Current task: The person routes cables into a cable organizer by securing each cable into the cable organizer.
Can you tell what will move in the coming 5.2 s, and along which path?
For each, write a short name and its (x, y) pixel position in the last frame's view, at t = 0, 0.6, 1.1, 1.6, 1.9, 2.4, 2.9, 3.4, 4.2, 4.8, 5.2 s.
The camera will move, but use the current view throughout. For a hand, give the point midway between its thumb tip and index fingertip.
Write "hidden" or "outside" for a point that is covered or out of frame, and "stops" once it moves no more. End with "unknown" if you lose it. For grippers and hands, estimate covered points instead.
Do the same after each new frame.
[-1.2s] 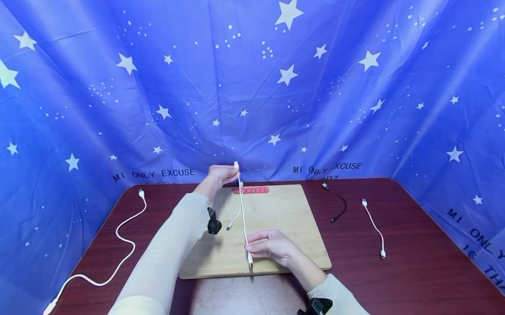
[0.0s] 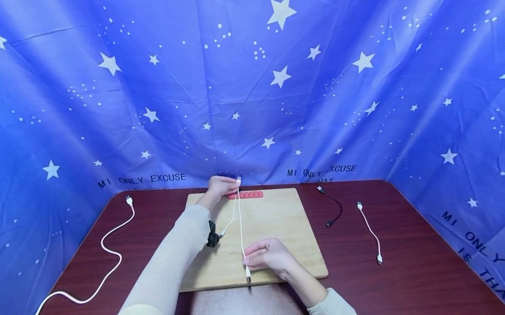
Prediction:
short white USB cable: (241, 227) (242, 229) (240, 232) (242, 231) (243, 232) (242, 237) (237, 243) (240, 239) stops
left hand: (241, 183) (242, 186) (245, 188) (244, 188) (245, 188) (244, 188) (236, 186) (220, 190) (191, 196) (161, 201) (145, 205)
right hand: (247, 261) (250, 260) (249, 262) (251, 263) (251, 262) (243, 264) (241, 264) (242, 257) (241, 253) (235, 250) (228, 250)

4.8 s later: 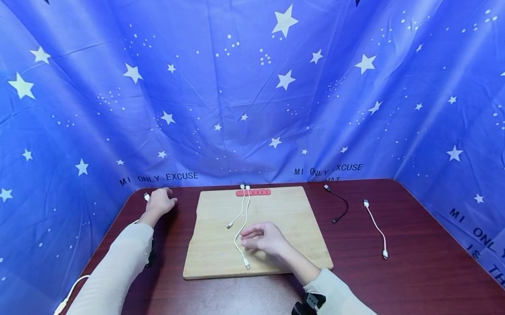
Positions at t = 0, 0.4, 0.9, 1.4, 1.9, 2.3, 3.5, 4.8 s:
long white USB cable: (82, 277) (82, 277) (81, 278) (83, 278) (168, 198) (168, 219) (193, 239) (218, 247)
left hand: (176, 197) (161, 201) (152, 206) (153, 208) (167, 206) (188, 209) (236, 209) (250, 200)
right hand: (244, 241) (237, 241) (231, 242) (223, 246) (221, 245) (220, 244) (228, 234) (237, 224)

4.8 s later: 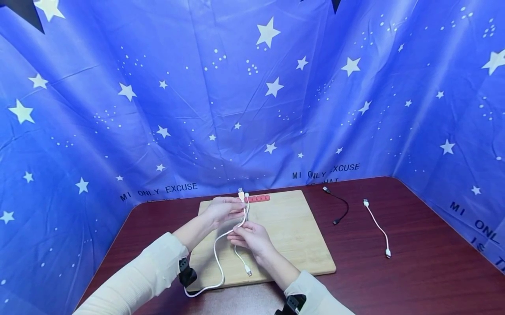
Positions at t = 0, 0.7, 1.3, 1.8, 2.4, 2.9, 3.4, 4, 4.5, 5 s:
long white USB cable: (216, 255) (224, 257) (254, 260) (266, 263) (273, 258) (280, 262) (266, 259) (270, 259) (268, 257) (267, 254)
left hand: (247, 206) (251, 196) (245, 182) (251, 187) (251, 183) (253, 192) (252, 186) (253, 189) stops
right hand: (235, 230) (237, 233) (237, 236) (253, 245) (268, 246) (270, 255) (264, 246) (266, 247) (265, 244) (265, 243)

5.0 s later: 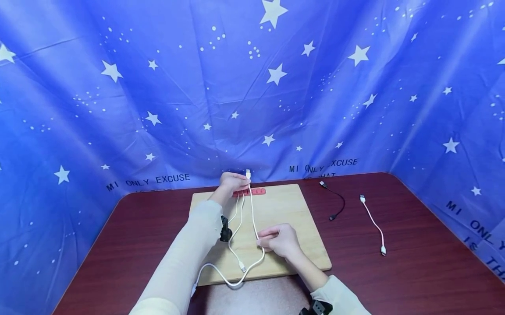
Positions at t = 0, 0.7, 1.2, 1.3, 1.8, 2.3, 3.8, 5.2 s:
long white USB cable: (263, 251) (261, 250) (261, 251) (262, 250) (262, 250) (263, 249) (258, 253) (254, 245)
left hand: (252, 180) (250, 181) (250, 184) (251, 184) (250, 184) (250, 185) (243, 186) (243, 205)
right hand: (261, 241) (260, 239) (259, 242) (260, 241) (258, 242) (257, 241) (259, 246) (295, 212)

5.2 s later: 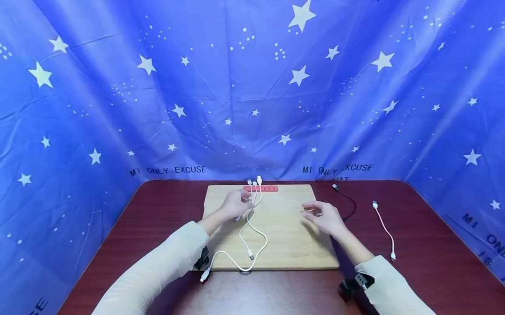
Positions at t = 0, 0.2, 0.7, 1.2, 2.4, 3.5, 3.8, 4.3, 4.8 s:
short black USB cable: (353, 202) (353, 202) (353, 202) (353, 202) (344, 202) (347, 207) (341, 206) (336, 209) (327, 213)
left hand: (256, 201) (257, 201) (261, 203) (268, 206) (278, 211) (284, 211) (291, 207) (302, 202) (308, 201)
right hand: (307, 210) (312, 207) (323, 201) (332, 198) (348, 192) (340, 196) (338, 193) (334, 191) (325, 190)

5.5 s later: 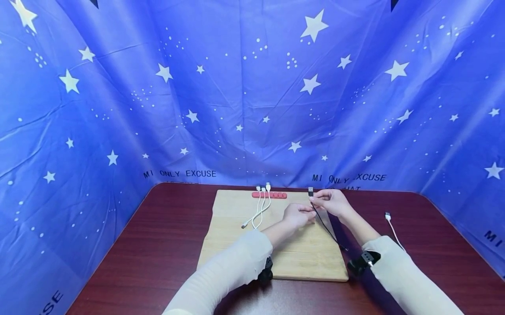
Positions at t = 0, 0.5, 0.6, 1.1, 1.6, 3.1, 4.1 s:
short black USB cable: (324, 224) (315, 221) (315, 223) (308, 223) (304, 225) (288, 215) (282, 204)
left hand: (320, 214) (321, 218) (322, 220) (313, 235) (309, 243) (292, 231) (284, 217)
right hand: (314, 201) (312, 198) (311, 198) (313, 196) (308, 198) (293, 195) (291, 185)

